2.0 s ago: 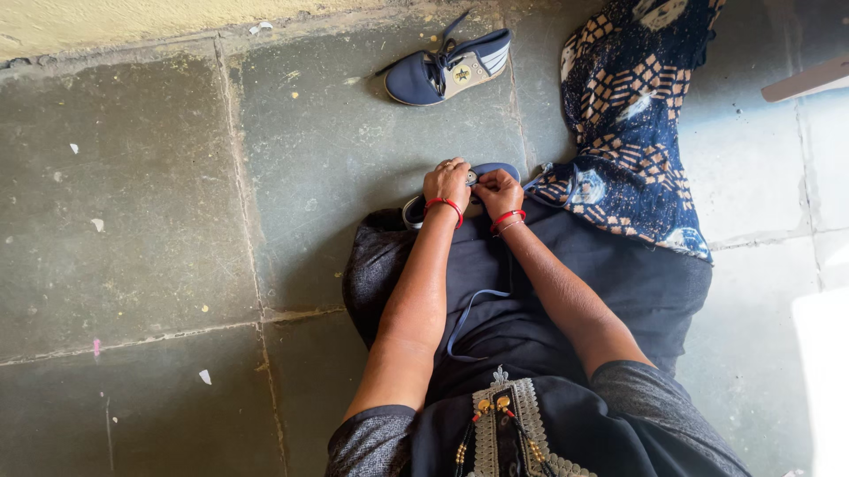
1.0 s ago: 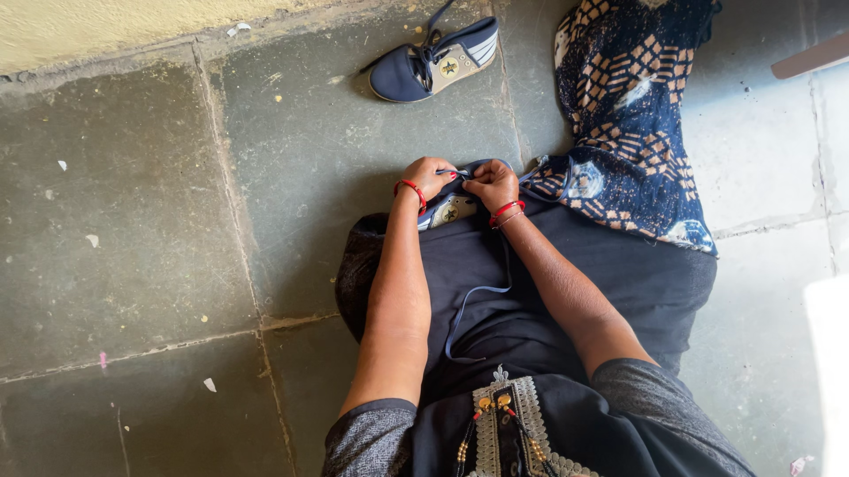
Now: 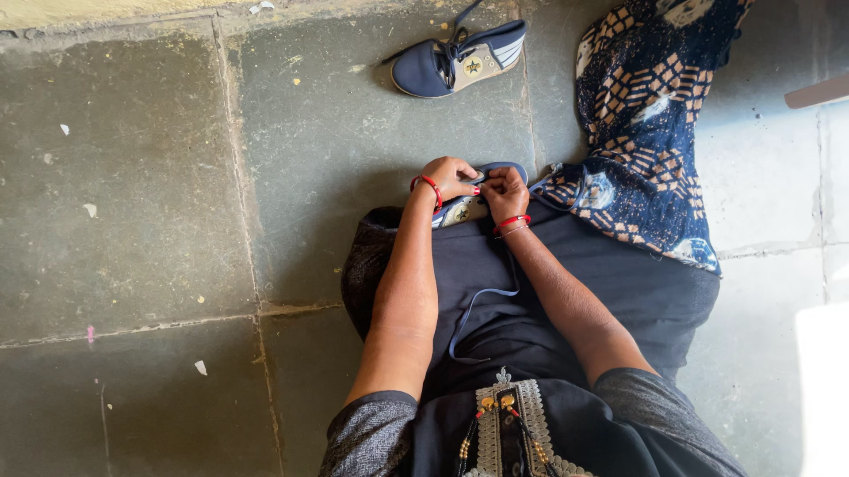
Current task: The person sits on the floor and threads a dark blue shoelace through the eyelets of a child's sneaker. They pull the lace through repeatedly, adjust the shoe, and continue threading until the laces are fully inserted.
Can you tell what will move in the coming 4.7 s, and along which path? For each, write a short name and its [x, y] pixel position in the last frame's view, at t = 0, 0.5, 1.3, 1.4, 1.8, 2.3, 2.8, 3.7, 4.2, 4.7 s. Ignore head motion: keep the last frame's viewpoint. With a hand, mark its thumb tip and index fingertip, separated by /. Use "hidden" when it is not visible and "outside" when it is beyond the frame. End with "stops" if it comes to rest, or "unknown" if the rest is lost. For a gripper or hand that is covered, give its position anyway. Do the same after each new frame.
navy and beige child's sneaker: [468, 201] [469, 203] [468, 204] [468, 205] [469, 204] [468, 204] [468, 203] [478, 200] [478, 170] [474, 155]
dark blue shoelace: [513, 270] [512, 270] [511, 274] [512, 275] [511, 274] [512, 274] [509, 270] [512, 247] [503, 243] [526, 170]
left hand: [475, 194]/[473, 177] [471, 196]/[470, 179] [467, 183]/[468, 179] [467, 183]/[468, 179] [468, 182]/[468, 179] [474, 177]/[457, 191] [468, 182]/[470, 172] [486, 175]/[481, 172] [467, 175]/[472, 176] [461, 162]/[461, 166]
right hand: [482, 186]/[491, 176] [481, 188]/[490, 176] [480, 190]/[495, 180] [481, 190]/[493, 179] [481, 188]/[494, 179] [481, 188]/[492, 169] [479, 188]/[481, 181] [495, 172]/[488, 173] [837, 194]/[788, 182] outside

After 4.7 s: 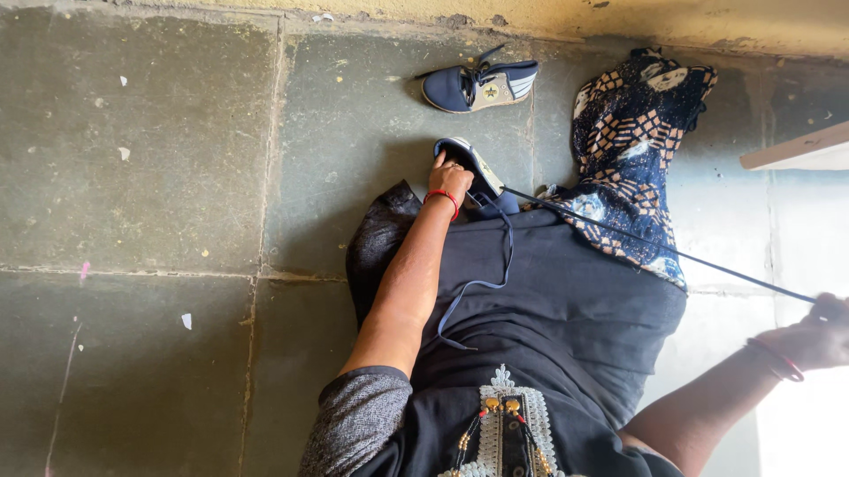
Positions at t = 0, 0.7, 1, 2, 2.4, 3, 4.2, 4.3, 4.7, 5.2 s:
dark blue shoelace: [520, 195] [505, 248] [501, 246] [502, 232] [502, 231] [500, 227] [496, 238] [479, 242] [439, 200] [452, 194]
left hand: [465, 183]/[465, 187] [460, 167]/[465, 165] [466, 168]/[443, 134] [466, 195]/[469, 176] [465, 169]/[462, 169] [472, 188]/[480, 172] [505, 217]/[496, 217] [488, 214]/[486, 216] [313, 269]/[314, 264] [445, 173]/[442, 170]
right hand: [830, 282]/[822, 274] [494, 206]/[500, 186] [490, 210]/[495, 197] [507, 201]/[508, 202] [508, 199]/[509, 200] [508, 200]/[509, 199] [509, 201]/[513, 197] [509, 202]/[513, 198] [508, 199]/[509, 197] [502, 204]/[506, 200]

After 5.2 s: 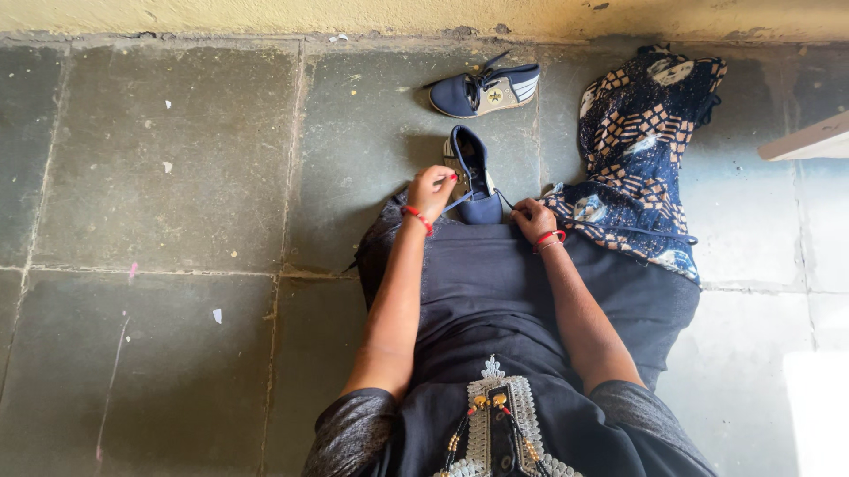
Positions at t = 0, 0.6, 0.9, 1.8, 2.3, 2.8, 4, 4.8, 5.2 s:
dark blue shoelace: [458, 201] [502, 196] [501, 197] [501, 195] [485, 237] [485, 275] [499, 268] stops
left hand: [450, 181]/[447, 178] [472, 197]/[472, 201] [474, 199]/[475, 203] [481, 188]/[479, 185] [488, 198]/[474, 196] [475, 193]/[471, 195] [477, 197]/[460, 173] [503, 213]/[504, 215] [495, 202]/[494, 214]
right hand: [511, 211]/[515, 207] [515, 210]/[517, 208] [513, 212]/[516, 209] [508, 211]/[511, 208] [483, 276]/[480, 261] [589, 230]/[600, 227] [557, 224]/[562, 218] [514, 231]/[513, 224] [505, 220]/[505, 216]

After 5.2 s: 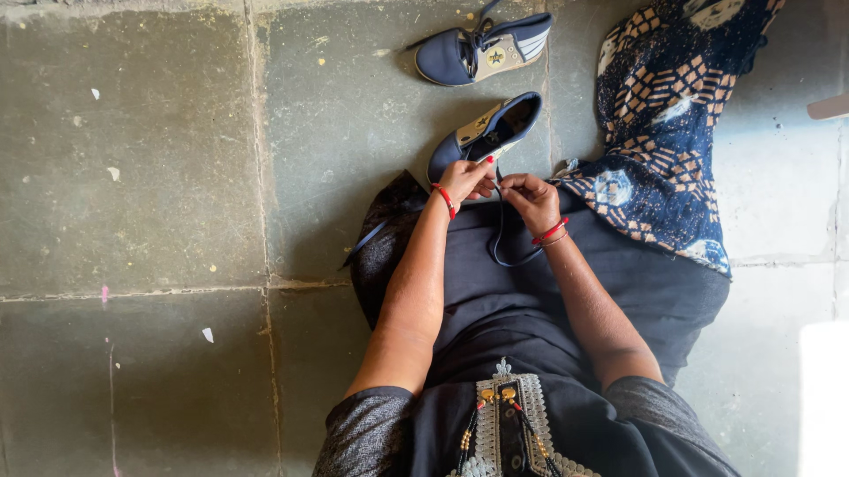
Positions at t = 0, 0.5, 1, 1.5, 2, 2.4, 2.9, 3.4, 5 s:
navy and beige child's sneaker: [484, 138] [484, 138] [483, 140] [493, 147] [496, 154] [494, 153] [495, 148] [486, 154] [503, 158]
dark blue shoelace: [497, 249] [497, 250] [495, 249] [494, 249] [493, 249] [493, 248] [499, 242] [502, 244] [600, 270]
left hand: [491, 164]/[490, 178] [498, 176]/[498, 175] [477, 165]/[476, 150] [484, 175]/[486, 165] [486, 176]/[491, 173] [487, 178]/[490, 178] [471, 159]/[475, 151] [479, 173]/[485, 170] [476, 169]/[477, 160]
right hand: [503, 192]/[503, 187] [499, 184]/[503, 176] [503, 180]/[503, 178] [498, 185]/[499, 186] [496, 186]/[500, 184] [493, 186]/[505, 171] [504, 183]/[496, 166] [496, 192]/[496, 172] outside

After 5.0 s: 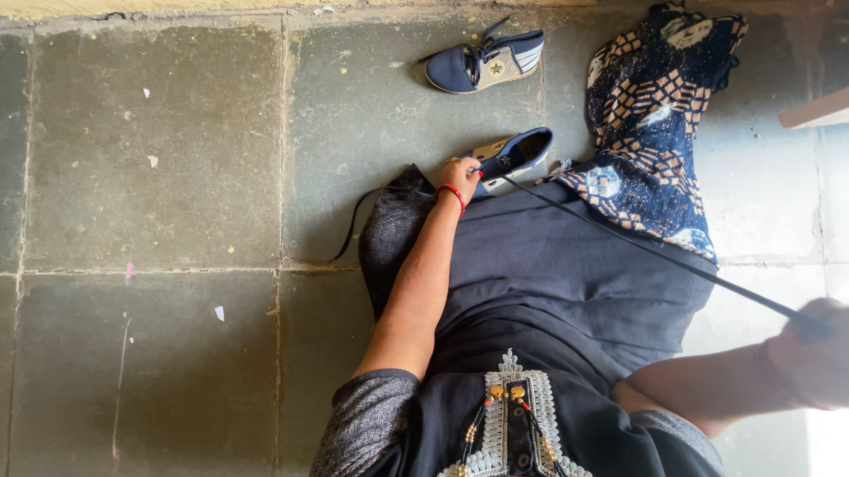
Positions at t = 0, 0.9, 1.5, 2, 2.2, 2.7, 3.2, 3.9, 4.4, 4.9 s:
navy and beige child's sneaker: [501, 163] [499, 169] [510, 178] [511, 178] [510, 177] [506, 175] [498, 172] [505, 179] stops
dark blue shoelace: [584, 219] [566, 221] [576, 224] [577, 228] [576, 226] [575, 222] [490, 179] [494, 195] [530, 201] [559, 213]
left hand: [477, 174]/[478, 167] [489, 173]/[488, 161] [486, 174]/[485, 172] [489, 177]/[490, 172] [485, 171]/[490, 170] [487, 167]/[486, 165] [468, 141]/[469, 138] [486, 180]/[485, 164] [490, 181]/[488, 169] [485, 179]/[483, 171]
right hand: [821, 309]/[830, 299] [503, 178]/[507, 176] [496, 176]/[498, 176] [497, 177]/[500, 177] [496, 176]/[499, 179] [509, 168]/[508, 148] [504, 171]/[502, 146] [497, 185]/[495, 175] [706, 249]/[674, 240] outside

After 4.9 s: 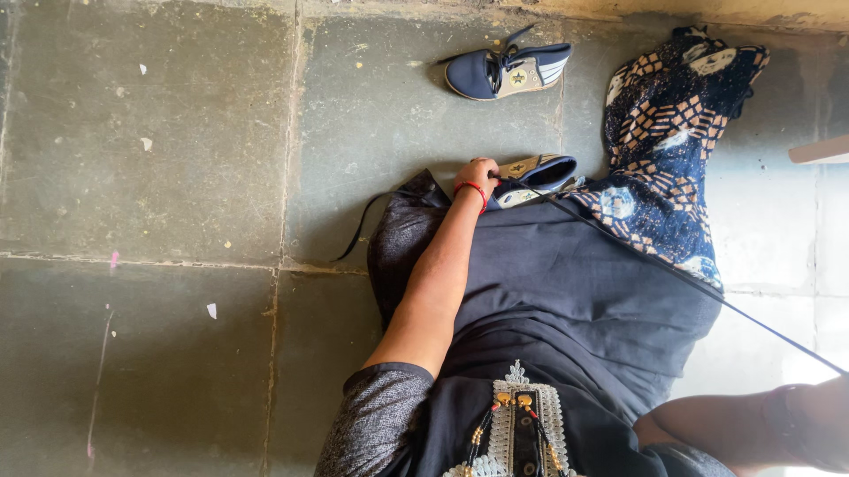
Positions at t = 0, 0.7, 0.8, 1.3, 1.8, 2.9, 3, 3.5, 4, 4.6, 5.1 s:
navy and beige child's sneaker: [519, 183] [515, 177] [515, 177] [509, 177] [511, 178] [514, 179] [515, 170] [509, 164] [509, 164] [513, 163] [505, 165]
dark blue shoelace: [578, 216] [551, 203] [550, 207] [517, 183] [514, 186] [527, 163] [526, 158] [510, 173] [515, 178] [505, 176] [508, 176]
left hand: [497, 181]/[495, 173] [483, 151]/[480, 151] [486, 157]/[481, 157] [481, 167]/[478, 170] [483, 171]/[481, 173] [502, 188]/[506, 166] [499, 182]/[501, 165] [498, 174]/[493, 158] [478, 177]/[476, 172] [474, 138]/[480, 149] [475, 160]/[463, 151]
right hand: outside [736, 302]/[762, 296] [709, 282]/[734, 271] [517, 203]/[528, 191] [519, 207]/[526, 198] [547, 138]/[538, 151] [552, 140]/[543, 153] [519, 191]/[512, 190] [523, 193]/[514, 191] [519, 199]/[513, 196] [519, 200]/[512, 192]

